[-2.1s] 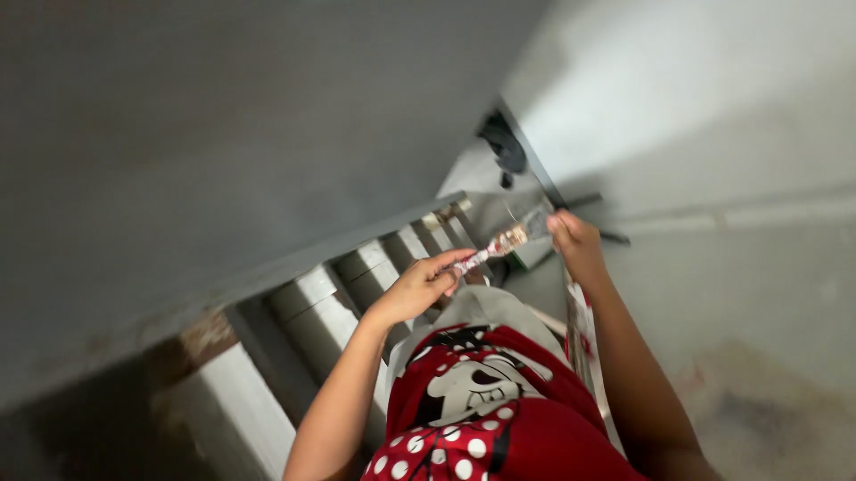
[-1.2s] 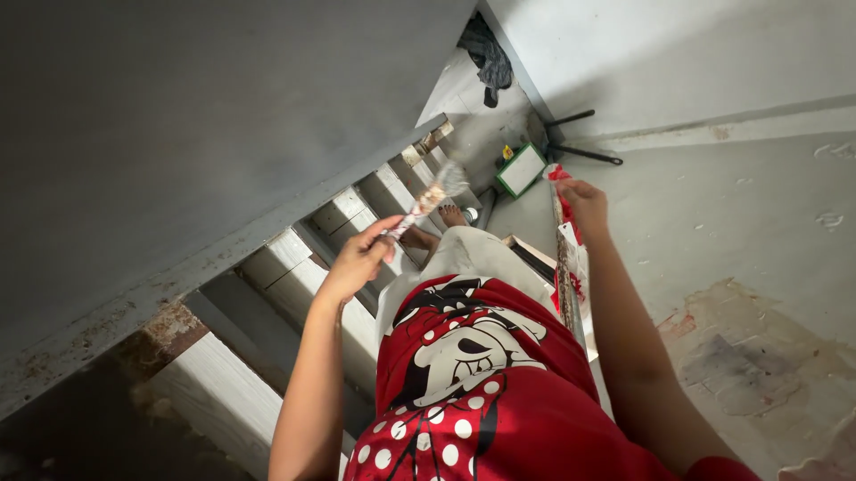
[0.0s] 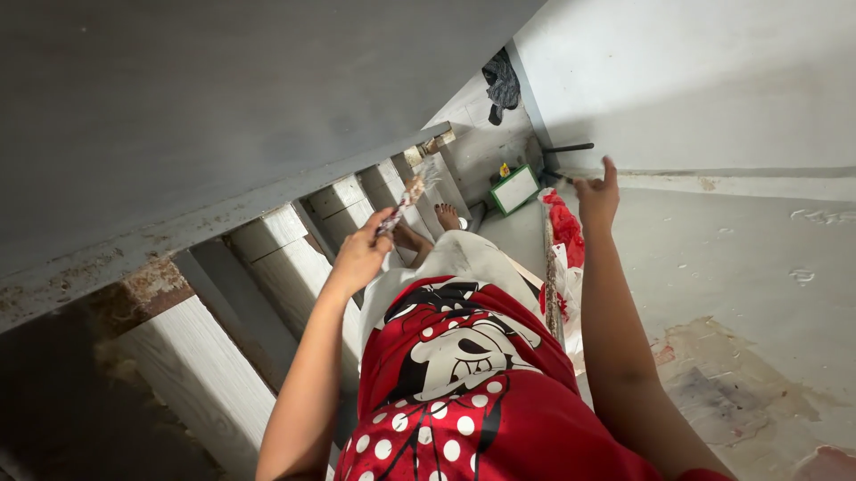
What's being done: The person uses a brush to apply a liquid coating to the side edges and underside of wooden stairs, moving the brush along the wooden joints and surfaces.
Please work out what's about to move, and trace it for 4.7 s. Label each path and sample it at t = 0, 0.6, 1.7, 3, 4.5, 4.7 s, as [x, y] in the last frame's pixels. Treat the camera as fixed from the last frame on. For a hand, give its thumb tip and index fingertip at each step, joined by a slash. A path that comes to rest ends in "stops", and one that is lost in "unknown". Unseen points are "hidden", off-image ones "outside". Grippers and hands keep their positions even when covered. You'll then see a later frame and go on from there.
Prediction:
small paintbrush with paint-stained yellow handle: [405, 200] [354, 216] [288, 295] [232, 281] hidden [331, 390]
left hand: [386, 238]/[389, 211] [341, 246]/[336, 242] [291, 310]/[285, 307] [233, 291]/[239, 295] [271, 297]/[271, 296] [327, 375]/[325, 379]
right hand: [577, 187]/[604, 165] [532, 163]/[537, 160] [287, 177]/[261, 172] [359, 190]/[342, 188] [167, 294]/[127, 309] [169, 293]/[129, 308]

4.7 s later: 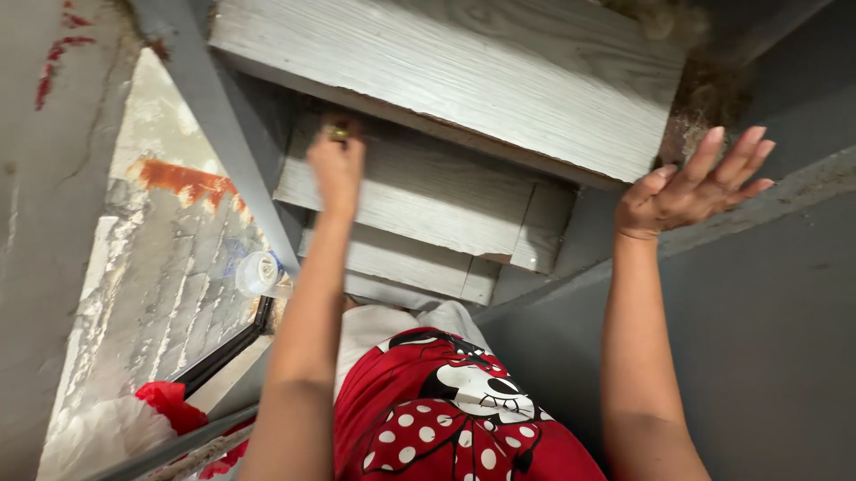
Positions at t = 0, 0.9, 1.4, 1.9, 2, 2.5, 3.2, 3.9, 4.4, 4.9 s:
small paintbrush with paint-stained yellow handle: [340, 131] [583, 207] [543, 191] [445, 156] [423, 148] [279, 132] [284, 138] [263, 281] [314, 297] [213, 329]
left hand: [362, 146]/[360, 138] [578, 222]/[577, 215] [556, 185]/[543, 185] [396, 154]/[395, 162] [420, 167]/[415, 168] [291, 126]/[289, 126] [287, 137]/[283, 135] [220, 288]/[239, 284] [260, 300]/[279, 299] [197, 326]/[207, 327]
right hand: [674, 172]/[717, 128] [666, 177]/[705, 126] [667, 176]/[704, 126] [661, 173]/[700, 118] [660, 173]/[702, 117] [670, 175]/[709, 118] [673, 171]/[706, 117] [462, 239]/[466, 213] [394, 272]/[406, 280] [441, 289]/[447, 283]

